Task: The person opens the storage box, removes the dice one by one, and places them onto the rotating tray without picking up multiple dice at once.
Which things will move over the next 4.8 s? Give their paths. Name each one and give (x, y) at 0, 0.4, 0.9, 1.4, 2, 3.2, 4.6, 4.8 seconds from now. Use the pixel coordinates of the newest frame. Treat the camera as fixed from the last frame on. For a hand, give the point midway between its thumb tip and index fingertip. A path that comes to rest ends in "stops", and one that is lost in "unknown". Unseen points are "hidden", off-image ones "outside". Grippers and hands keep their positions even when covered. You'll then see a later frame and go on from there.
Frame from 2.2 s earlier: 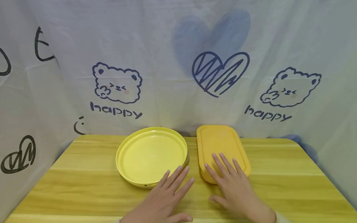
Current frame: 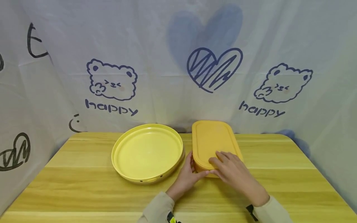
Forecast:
orange plastic box lid: (216, 143) (217, 142) (217, 142) (218, 140) (219, 134) (255, 135) (266, 160) (264, 162)
right hand: (207, 163) (207, 160) (213, 155) (216, 152) (224, 146) (271, 146) (284, 173) (285, 171)

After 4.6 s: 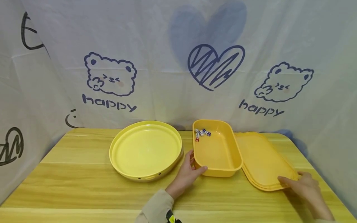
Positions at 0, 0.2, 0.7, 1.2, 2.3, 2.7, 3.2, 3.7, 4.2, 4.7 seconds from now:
left hand: (197, 154) (197, 154) (184, 151) (131, 160) (141, 170) (143, 173) stops
right hand: (281, 171) (282, 170) (280, 167) (277, 162) (253, 148) (232, 123) (214, 116) (209, 127) (207, 133) (206, 134)

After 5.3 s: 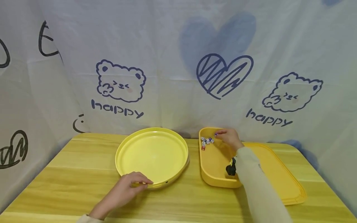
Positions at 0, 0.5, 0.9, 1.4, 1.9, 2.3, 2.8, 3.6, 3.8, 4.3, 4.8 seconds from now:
blue die: (216, 134) (207, 125) (202, 129) (189, 142) (175, 153) (170, 158) (169, 160) (171, 169) stops
right hand: (212, 134) (204, 125) (198, 129) (185, 142) (173, 150) (168, 157) (167, 159) (168, 158) (168, 158) (171, 150) (187, 128)

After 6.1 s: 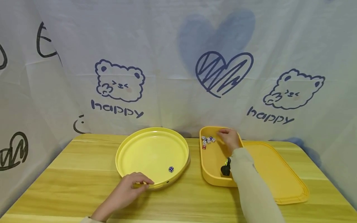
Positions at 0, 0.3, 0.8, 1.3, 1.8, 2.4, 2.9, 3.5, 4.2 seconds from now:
white die: (214, 140) (214, 140) (213, 139) (213, 139) (217, 133) (218, 121) (216, 123) (206, 135) (188, 146)
right hand: (215, 131) (214, 136) (211, 138) (210, 139) (213, 133) (216, 122) (212, 124) (203, 136) (186, 147)

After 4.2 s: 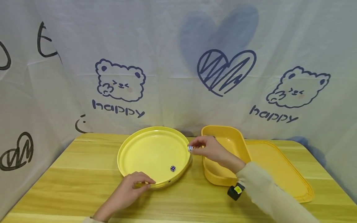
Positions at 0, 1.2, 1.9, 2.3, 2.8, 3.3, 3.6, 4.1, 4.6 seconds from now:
white die: (190, 147) (175, 154) (168, 160) (166, 162) (153, 168) stops
right hand: (188, 147) (174, 154) (167, 159) (165, 161) (165, 159) (166, 156) (172, 146) (190, 124) (207, 122)

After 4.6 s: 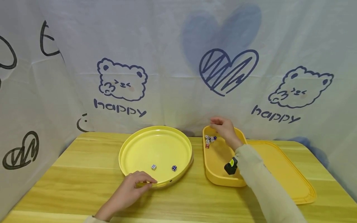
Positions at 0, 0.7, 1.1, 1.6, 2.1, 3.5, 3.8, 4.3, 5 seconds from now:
blue die: (215, 138) (215, 138) (215, 138) (215, 137) (215, 138) (214, 124) (211, 128) (204, 133) (186, 150)
right hand: (208, 122) (214, 132) (212, 136) (211, 137) (212, 138) (210, 124) (207, 127) (200, 132) (183, 149)

